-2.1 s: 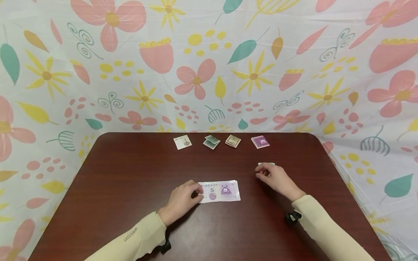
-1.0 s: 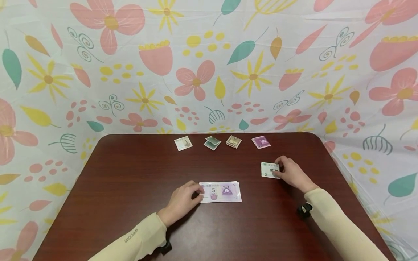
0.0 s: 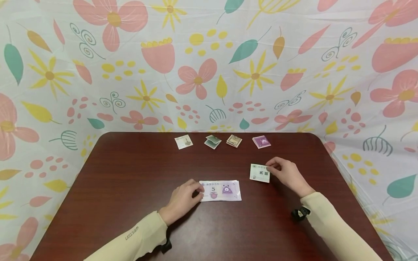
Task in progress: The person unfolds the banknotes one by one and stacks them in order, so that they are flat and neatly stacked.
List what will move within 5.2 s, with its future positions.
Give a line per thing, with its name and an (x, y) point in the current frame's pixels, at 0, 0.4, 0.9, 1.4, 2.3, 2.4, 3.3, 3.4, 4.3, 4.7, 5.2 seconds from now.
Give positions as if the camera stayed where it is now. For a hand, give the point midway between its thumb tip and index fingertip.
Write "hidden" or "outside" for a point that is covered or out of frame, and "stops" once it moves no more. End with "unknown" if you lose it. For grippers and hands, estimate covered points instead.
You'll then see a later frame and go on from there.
pale green banknote: (260, 173) (254, 172) (245, 175) (237, 179) (226, 183) (225, 183) (219, 186) stops
right hand: (274, 167) (268, 166) (260, 169) (252, 173) (241, 177) (240, 177) (234, 180) (233, 180) (232, 180) (230, 178) (232, 175)

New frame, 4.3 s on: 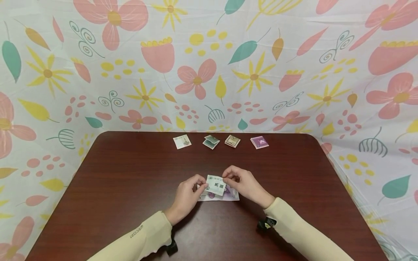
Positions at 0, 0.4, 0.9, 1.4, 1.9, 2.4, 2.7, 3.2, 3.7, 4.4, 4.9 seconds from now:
left hand: (214, 185) (213, 185) (213, 185) (210, 184) (208, 183) (209, 186) (207, 185) (208, 190) (208, 191) (207, 191) (204, 187)
right hand: (230, 179) (228, 178) (230, 175) (238, 177) (243, 178) (245, 182) (242, 186) (240, 188) stops

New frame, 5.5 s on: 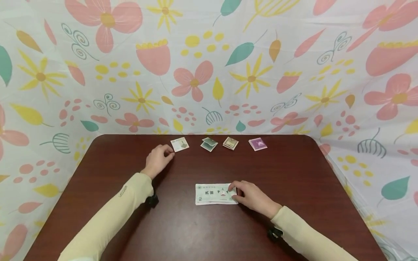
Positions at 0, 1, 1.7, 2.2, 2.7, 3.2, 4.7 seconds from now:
cream banknote: (180, 144) (180, 145) (179, 145) (178, 146) (180, 150) (187, 157) (218, 185)
left hand: (181, 153) (179, 143) (177, 144) (176, 145) (179, 146) (186, 153) (215, 178)
right hand: (238, 193) (238, 194) (239, 195) (239, 195) (239, 195) (239, 194) (234, 181)

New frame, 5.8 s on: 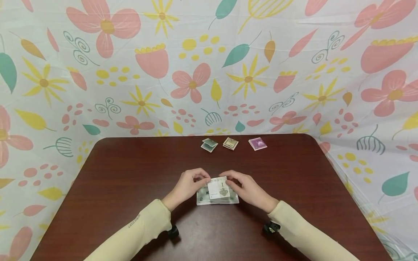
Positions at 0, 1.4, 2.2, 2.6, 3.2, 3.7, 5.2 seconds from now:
left hand: (217, 180) (212, 180) (208, 180) (208, 185) (207, 190) stops
right hand: (230, 180) (237, 185) (240, 183) (238, 186) (237, 189) (237, 190) (247, 175)

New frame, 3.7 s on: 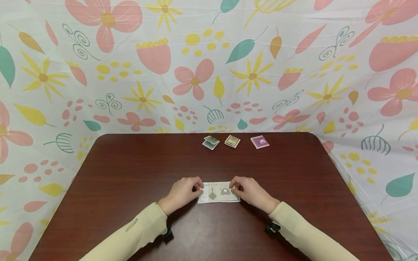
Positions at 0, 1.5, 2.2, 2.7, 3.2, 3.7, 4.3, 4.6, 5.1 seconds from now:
magenta banknote: (260, 142) (260, 142) (260, 142) (259, 142) (260, 145) (260, 148) (250, 157) (243, 167) (233, 179)
right hand: (239, 189) (249, 173) (268, 145) (269, 138) (270, 143) (272, 146) (266, 152) (259, 161) (248, 173)

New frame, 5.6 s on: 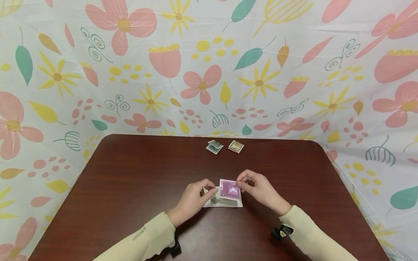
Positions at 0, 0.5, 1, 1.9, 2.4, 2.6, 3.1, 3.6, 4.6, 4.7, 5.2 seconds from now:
magenta banknote: (229, 190) (226, 192) (224, 191) (224, 193) (223, 189) (222, 188) (220, 192) (220, 194) stops
left hand: (223, 190) (223, 195) (222, 193) (218, 193) (212, 191) (211, 190) (211, 192) (211, 196) (211, 192) (211, 186) (215, 156)
right hand: (244, 184) (241, 186) (240, 186) (241, 186) (246, 187) (245, 184) (242, 189) (242, 193) stops

